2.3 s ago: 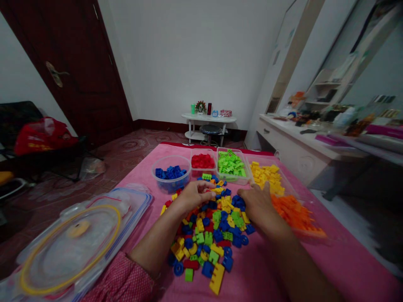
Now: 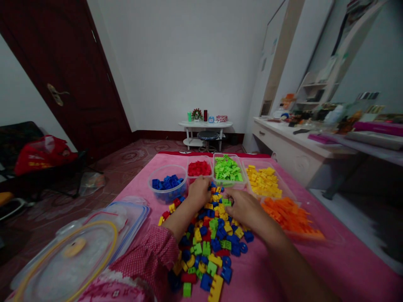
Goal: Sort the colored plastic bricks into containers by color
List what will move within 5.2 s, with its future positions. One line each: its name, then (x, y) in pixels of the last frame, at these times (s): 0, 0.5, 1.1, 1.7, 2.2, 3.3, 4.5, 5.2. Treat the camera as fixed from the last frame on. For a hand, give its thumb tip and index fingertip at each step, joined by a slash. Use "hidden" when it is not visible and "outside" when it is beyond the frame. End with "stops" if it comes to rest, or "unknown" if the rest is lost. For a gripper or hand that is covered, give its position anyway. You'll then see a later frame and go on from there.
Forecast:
bunch of green bricks: (227, 202) (226, 192) (227, 192) (225, 187) hidden (216, 199) hidden hidden
left hand: (210, 191)/(210, 185) (207, 187)/(209, 183) (201, 185)/(200, 187) (196, 187)/(196, 188) (198, 190)/(198, 188) (200, 189)/(201, 190) (180, 182)/(185, 182) (209, 210)/(208, 206)
right hand: (231, 207)/(226, 201) (230, 198)/(223, 191) (222, 195)/(222, 195) (225, 186)/(224, 184) (225, 188)/(228, 189) (213, 204)/(211, 204) (189, 220)/(189, 219) (225, 204)/(218, 196)

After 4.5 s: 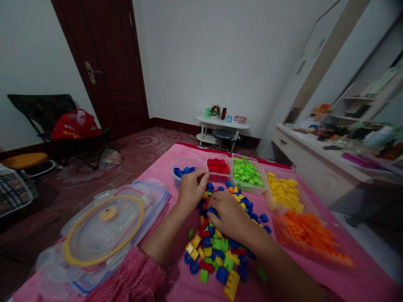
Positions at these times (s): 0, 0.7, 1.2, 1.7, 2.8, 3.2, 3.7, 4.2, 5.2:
bunch of blue bricks: hidden hidden hidden (236, 214) (236, 205) (231, 205) (201, 165) hidden hidden
left hand: (207, 176)/(211, 177) (231, 208)/(228, 204) (228, 225)/(227, 214) (227, 197)/(223, 197) (223, 203)/(220, 205) (227, 187)/(237, 202) (199, 161)/(201, 160) (236, 214)/(238, 212) (228, 196)/(226, 193)
right hand: (211, 214)/(210, 212) (244, 206)/(237, 197) (248, 206)/(243, 199) (239, 218)/(232, 211) (234, 209)/(229, 202) (230, 207)/(226, 193) (249, 194)/(245, 190) (251, 228)/(240, 217) (244, 223)/(238, 221)

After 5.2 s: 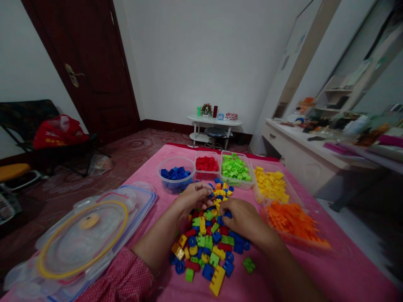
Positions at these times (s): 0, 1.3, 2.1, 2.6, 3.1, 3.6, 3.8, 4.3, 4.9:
bunch of blue bricks: (227, 215) (172, 169) hidden hidden hidden hidden hidden hidden hidden
left hand: (213, 192)/(212, 190) (181, 163)/(177, 154) (204, 214)/(202, 211) (219, 190)/(211, 207) (193, 168)/(193, 178) (189, 167)/(190, 176) (195, 172)/(195, 182) (212, 222)/(213, 222) (209, 254)/(215, 239)
right hand: (229, 218)/(224, 216) (217, 201)/(211, 195) (226, 203)/(217, 197) (213, 203)/(209, 196) unknown

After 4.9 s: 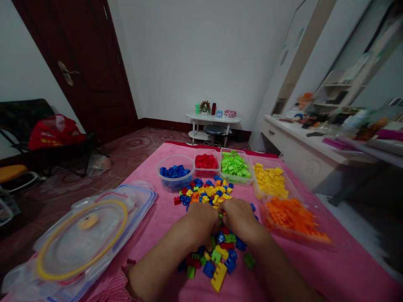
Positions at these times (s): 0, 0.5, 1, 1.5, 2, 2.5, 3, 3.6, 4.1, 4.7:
bunch of green bricks: hidden hidden (217, 187) (212, 196) (216, 197) hidden hidden hidden hidden hidden
left hand: (210, 251)/(215, 236) (204, 246)/(213, 239) (216, 188)/(216, 189) (213, 185)/(218, 188) (216, 186)/(220, 187) (229, 142)/(233, 144) (206, 189)/(204, 193) (197, 193)/(197, 190) (197, 193)/(196, 189) (197, 193)/(199, 190)
right hand: (228, 214)/(223, 213) (230, 212)/(225, 211) (224, 190)/(218, 186) (219, 188)/(218, 186) (263, 166)/(256, 167) (268, 165)/(261, 168) (229, 184)/(226, 189) (222, 193)/(219, 197) (229, 220)/(224, 216) (189, 276)/(183, 261)

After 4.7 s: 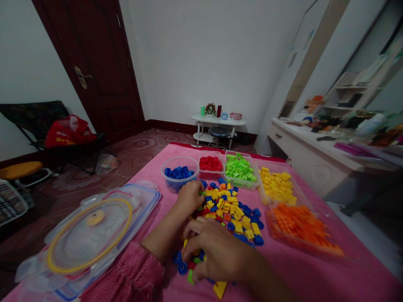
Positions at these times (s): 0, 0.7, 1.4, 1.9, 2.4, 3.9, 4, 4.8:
bunch of green bricks: (202, 194) (206, 193) (210, 189) hidden hidden (210, 197) (207, 196) (207, 191)
long yellow brick: (220, 289) (220, 289) (220, 289) (222, 276) hidden (212, 269) stops
left hand: (201, 195)/(203, 192) (206, 194)/(209, 189) (213, 182)/(215, 185) outside (244, 233)/(243, 233) (223, 199)/(220, 204) (222, 198)/(220, 199) (206, 221)/(208, 217)
right hand: (191, 280)/(185, 263) (230, 202)/(224, 204) (249, 204)/(247, 204) (256, 186)/(254, 188) (247, 207)/(239, 200) (231, 216)/(225, 209) (231, 218)/(225, 214) (219, 219)/(215, 214)

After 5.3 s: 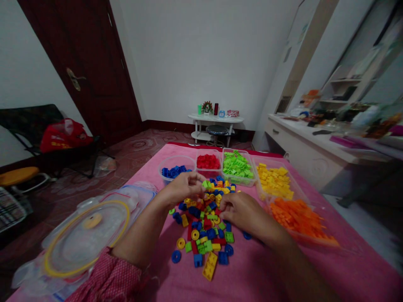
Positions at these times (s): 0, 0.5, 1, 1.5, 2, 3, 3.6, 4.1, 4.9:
bunch of green bricks: (204, 185) (197, 196) (188, 208) (210, 193) hidden hidden hidden hidden hidden
bunch of yellow bricks: hidden hidden hidden hidden hidden (226, 201) (214, 203) (212, 206) (209, 214)
left hand: (205, 190)/(207, 185) (176, 201)/(175, 200) (192, 197)/(195, 200) (210, 183)/(216, 186) (239, 146)/(242, 150) (220, 200)/(230, 196) (209, 188)/(215, 187) (210, 183)/(214, 182) (203, 179)/(211, 180)
right hand: (225, 216)/(224, 215) (230, 244)/(223, 234) (221, 204)/(217, 198) (287, 161)/(285, 161) (272, 170)/(272, 169) (229, 207)/(223, 192) (218, 211)/(211, 198) (211, 215)/(206, 205) (202, 221)/(200, 219)

